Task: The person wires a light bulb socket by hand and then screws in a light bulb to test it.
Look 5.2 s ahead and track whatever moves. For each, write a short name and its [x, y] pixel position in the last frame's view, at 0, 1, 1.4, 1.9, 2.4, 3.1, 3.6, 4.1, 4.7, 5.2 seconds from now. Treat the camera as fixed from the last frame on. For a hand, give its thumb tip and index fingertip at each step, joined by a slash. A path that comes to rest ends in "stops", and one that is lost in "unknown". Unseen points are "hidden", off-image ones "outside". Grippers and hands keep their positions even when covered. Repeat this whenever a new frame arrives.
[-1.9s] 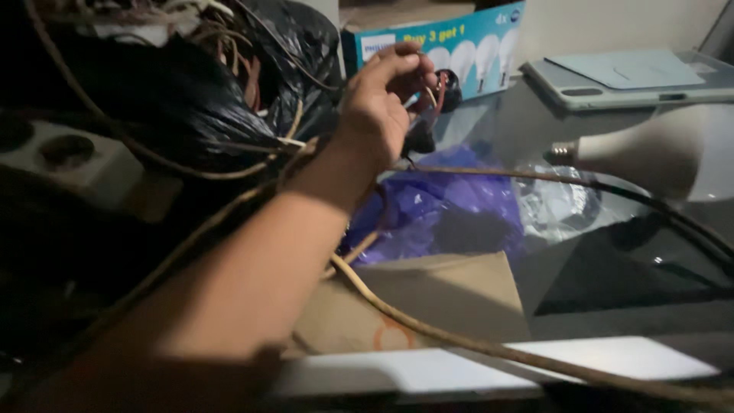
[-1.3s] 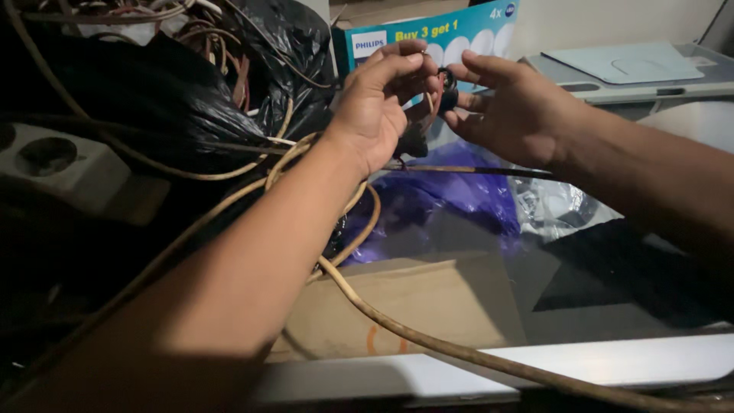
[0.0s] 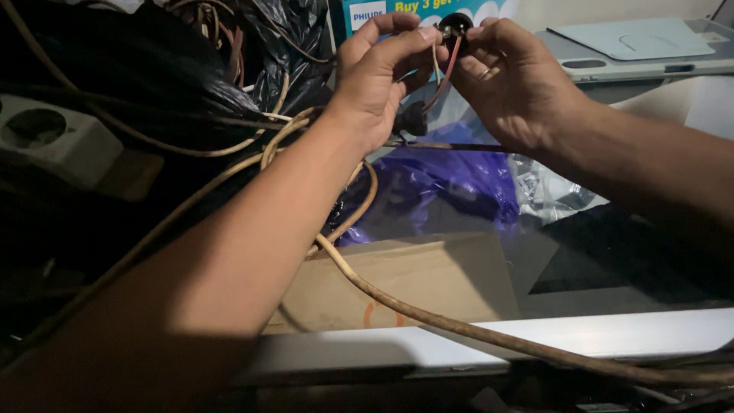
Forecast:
black bulb socket: [455, 28] [454, 24] [447, 27] [435, 33] [429, 28] [426, 38] [432, 42] [424, 47] [426, 50] [430, 40]
left hand: [425, 35]/[411, 22] [433, 40]/[420, 39] [428, 47]/[438, 23] [431, 50]/[419, 36] [430, 37]/[411, 33] [411, 22]/[420, 24] [419, 31]/[418, 19] [413, 9]/[423, 53] [419, 23]/[428, 46] [427, 34]/[426, 19]
right hand: [481, 26]/[478, 37] [468, 36]/[482, 18] [466, 35]/[472, 18] [466, 33]/[466, 24] [442, 59]/[445, 43] [448, 52]/[455, 30] [451, 53]/[455, 39] [446, 49]/[449, 44] [447, 49]/[450, 48] [448, 38]/[452, 46]

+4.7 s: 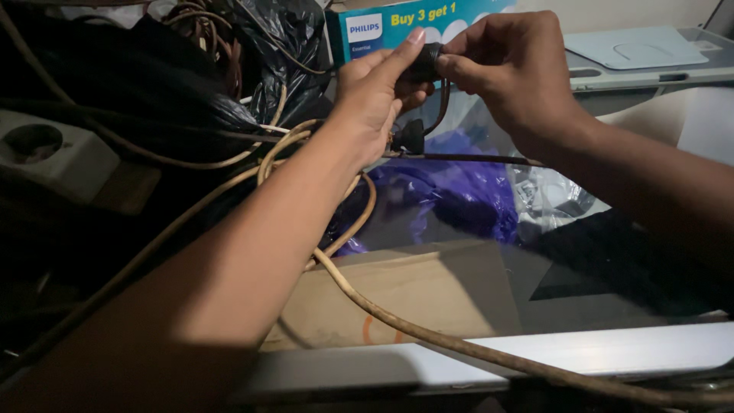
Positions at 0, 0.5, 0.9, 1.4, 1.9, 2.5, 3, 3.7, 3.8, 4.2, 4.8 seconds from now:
black bulb socket: [423, 62] [427, 52] [429, 48] [429, 42] [422, 50] [425, 55] [422, 57] [428, 52] stops
left hand: [416, 36]/[426, 57] [424, 47]/[424, 32] [428, 50]/[422, 22] [433, 50]/[418, 31] [426, 45]/[427, 58] [428, 44]/[422, 65] [406, 39]/[419, 53] [421, 60]/[418, 33] [423, 62]/[417, 33] [427, 65]/[423, 34] [435, 68]/[427, 30]
right hand: [444, 62]/[447, 61] [445, 51]/[449, 58] [447, 49]/[450, 66] [449, 51]/[450, 67] [437, 72]/[445, 61] [443, 57]/[451, 59] [437, 67]/[444, 45] [444, 71]/[454, 47] [444, 71]/[450, 45] [444, 75]/[453, 56] [450, 64]/[454, 60]

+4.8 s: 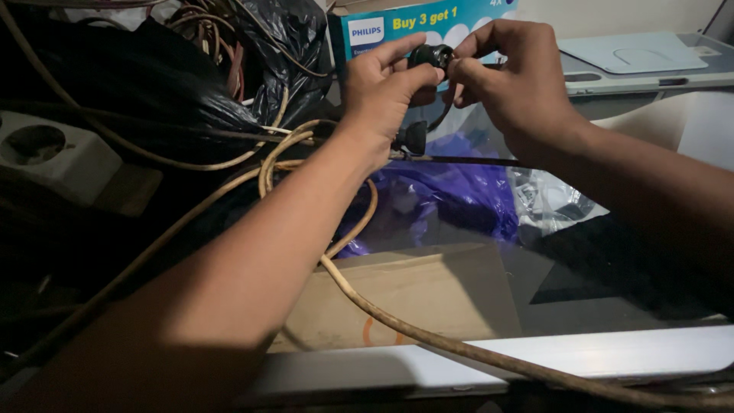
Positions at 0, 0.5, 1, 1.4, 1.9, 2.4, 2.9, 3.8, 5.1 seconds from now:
left hand: [437, 72]/[429, 34] [435, 71]/[423, 31] [435, 72]/[424, 35] [434, 60]/[426, 36] [421, 53]/[420, 48] [414, 51]/[415, 52] [404, 51]/[408, 46] [399, 55]/[408, 45] [424, 61]/[432, 42]
right hand: [452, 67]/[456, 63] [449, 60]/[451, 66] [446, 65]/[453, 67] [449, 66]/[455, 58] [442, 77]/[453, 70] [443, 62]/[450, 59] [460, 50]/[445, 50] [450, 59]/[440, 60] [448, 60]/[443, 40]

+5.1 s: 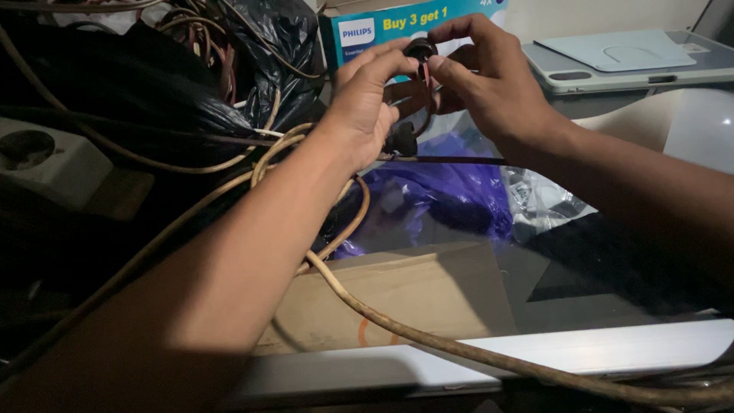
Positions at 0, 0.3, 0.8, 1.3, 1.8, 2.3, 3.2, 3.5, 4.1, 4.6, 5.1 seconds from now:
black bulb socket: [420, 54] [418, 41] [458, 35] [426, 41] [438, 43] [435, 46] [440, 52] [440, 60] [436, 76] [428, 104] [418, 141]
large white light bulb: [667, 126] [667, 126] [667, 126] [645, 6] outside outside outside outside outside outside hidden
brown cable with black socket cap: [401, 139] [398, 137] [439, 138] [400, 139] [404, 140] [405, 143] [406, 149] [407, 144] [329, 140] [328, 131] [323, 137]
left hand: [411, 62]/[419, 43] [406, 40]/[408, 29] [451, 39]/[453, 48] [410, 43]/[409, 37] [414, 42]/[435, 48] [425, 53]/[430, 49] [431, 67]/[418, 47] [437, 68]/[419, 57] [449, 76]/[427, 65] [471, 101]/[446, 89] [472, 112]/[438, 107]
right hand: [434, 61]/[429, 41] [432, 56]/[438, 19] [593, 5]/outside [615, 9]/[608, 5] outside outside outside outside outside [428, 6]/outside [411, 80]/outside

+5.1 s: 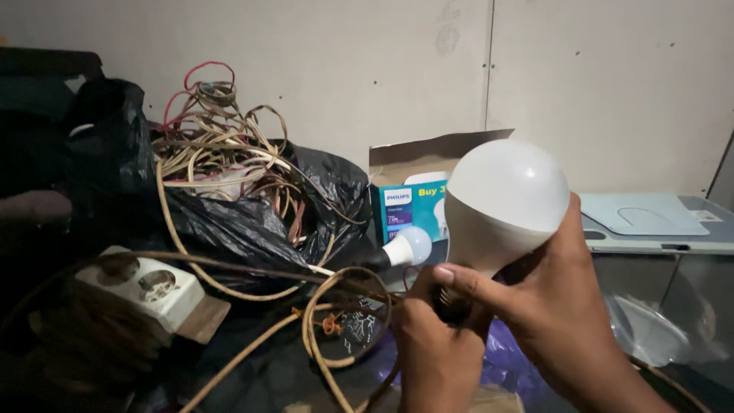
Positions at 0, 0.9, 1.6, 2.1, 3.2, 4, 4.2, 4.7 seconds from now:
black bulb socket: [451, 305] [460, 271] [451, 291] [441, 290] [433, 288] stops
large white light bulb: [502, 209] [530, 208] [516, 218] [494, 212] [476, 211] [486, 212] [480, 216] [485, 219]
brown cable with black socket cap: [378, 295] [376, 295] [374, 291] [372, 292] [365, 285] [363, 291] stops
left hand: [492, 289]/[467, 278] [493, 281]/[470, 277] [488, 292]/[461, 304] [482, 287]/[470, 287] [474, 282]/[463, 281] [479, 290]/[475, 281] [477, 289]/[471, 289] [483, 289]/[470, 290]
right hand: [446, 274]/[516, 194] [555, 203]/[558, 168] [561, 222]/[524, 155] [516, 186]/[485, 141] [517, 226]/[459, 150] [490, 161]/[481, 142] [493, 198]/[467, 144] [556, 140]/[506, 129]

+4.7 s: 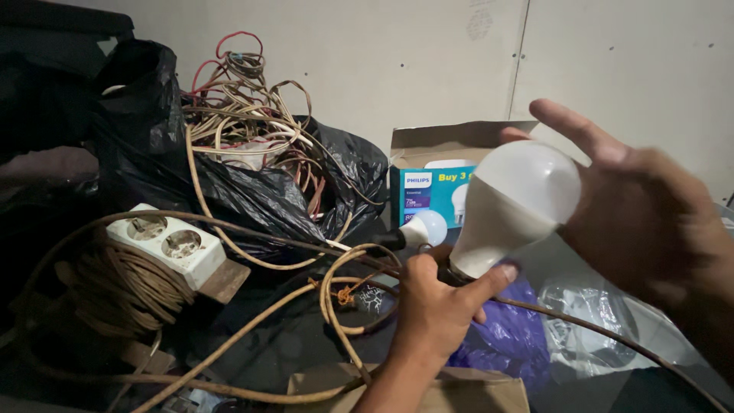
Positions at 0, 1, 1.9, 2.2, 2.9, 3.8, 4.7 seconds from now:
black bulb socket: [454, 275] [448, 273] [446, 270] [454, 275] [457, 270] [457, 270] [479, 279]
large white light bulb: [515, 205] [506, 204] [481, 195] [504, 200] [486, 186] [497, 184] [551, 208]
brown cable with black socket cap: [385, 268] [382, 271] [381, 266] [386, 267] [391, 267] [389, 267] [402, 270]
left hand: [507, 273]/[491, 275] [508, 265]/[485, 258] [489, 269]/[474, 261] [498, 277]/[483, 272] [496, 263]/[489, 261] [496, 263]/[495, 257] [513, 286]/[498, 276]
right hand: [598, 129]/[541, 120] [727, 83]/[617, 91] [520, 216]/[502, 126] [515, 229]/[505, 133] [473, 211]/[499, 160] [477, 235]/[526, 138] [542, 195]/[533, 138]

